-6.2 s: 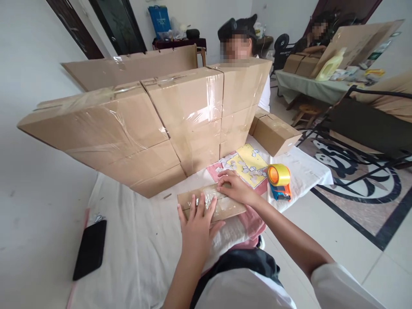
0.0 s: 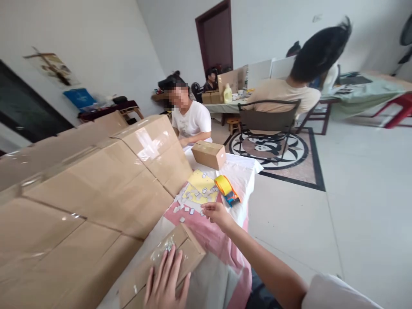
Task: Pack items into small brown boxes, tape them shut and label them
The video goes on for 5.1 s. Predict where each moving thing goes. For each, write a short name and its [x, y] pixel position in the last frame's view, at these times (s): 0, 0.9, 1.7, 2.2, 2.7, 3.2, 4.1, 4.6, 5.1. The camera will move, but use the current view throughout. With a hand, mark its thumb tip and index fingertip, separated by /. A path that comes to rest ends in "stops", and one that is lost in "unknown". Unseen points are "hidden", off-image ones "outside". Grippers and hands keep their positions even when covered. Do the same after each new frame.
small brown cardboard box: [164, 268] [170, 257] [174, 252] [175, 248] [176, 246] [178, 242] [178, 244] [174, 252] [193, 226]
small white label sticker: [203, 210] [195, 226] [195, 234] [196, 236] [195, 235] [194, 232] [193, 234] [193, 237] [213, 215]
left hand: [183, 270]/[180, 250] [184, 269]/[179, 246] [185, 268]/[180, 247] [185, 267]/[180, 245] [185, 267]/[180, 245] [186, 269]/[179, 245] [184, 267]/[178, 246] [178, 271]/[179, 246] [197, 232]/[207, 217]
right hand: [202, 212]/[202, 209] [196, 224]/[197, 225] [194, 232]/[198, 237] [195, 234]/[199, 238] [191, 233]/[198, 238] [202, 237]/[193, 243] [202, 242]/[191, 240] [198, 267]/[189, 246] [219, 240]/[210, 219]

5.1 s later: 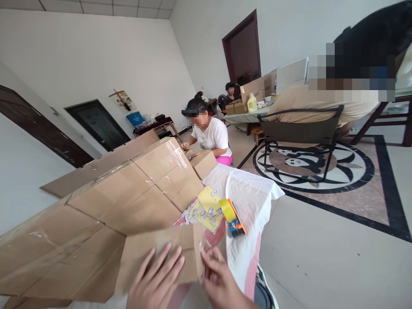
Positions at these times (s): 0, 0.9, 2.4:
small brown cardboard box: [164, 259] [223, 172] [223, 172]
left hand: [176, 262]/[189, 249] [226, 178]/[230, 167] [30, 296]/[30, 295]
right hand: [200, 278]/[197, 249] [230, 184]/[231, 180] [49, 304]/[63, 293]

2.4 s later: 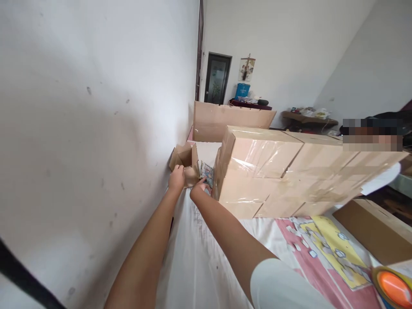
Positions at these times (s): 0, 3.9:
small brown cardboard box: [184, 163] [333, 289]
teal patterned packet: [207, 176] [328, 286]
right hand: [185, 184]/[190, 185] [403, 281]/[359, 274]

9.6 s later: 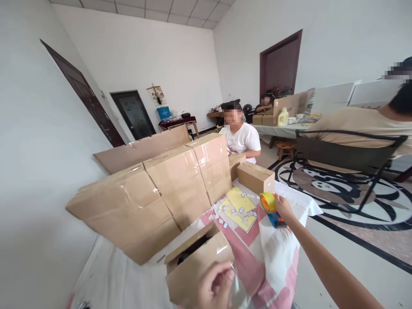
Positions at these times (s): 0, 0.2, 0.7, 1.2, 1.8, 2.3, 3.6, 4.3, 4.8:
strip of clear tape: hidden [211, 274] [210, 268] [204, 251] [194, 248] [193, 258] [193, 258] [193, 258] hidden
small white label sticker: hidden hidden hidden hidden hidden hidden [241, 207] [252, 210] [271, 216]
right hand: [275, 190]/[276, 199] [266, 195]/[269, 201] [206, 259]/[203, 267] [204, 252]/[207, 258] [198, 243]/[202, 239] [251, 207]/[250, 206] [243, 206]/[244, 206] [258, 208]/[257, 209] [274, 215]/[273, 216]

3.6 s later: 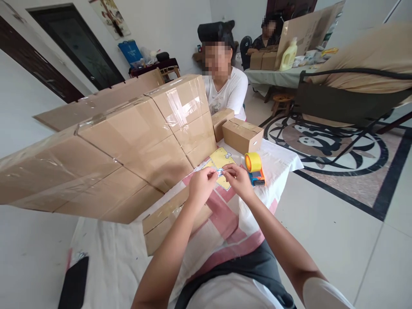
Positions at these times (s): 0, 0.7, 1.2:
small white label sticker: [220, 172] [231, 174] [251, 180]
left hand: [218, 173]/[218, 175] [210, 178]/[212, 183] [226, 172]/[220, 172]
right hand: [222, 171]/[223, 170] [238, 172]/[238, 173] [254, 179]/[254, 180]

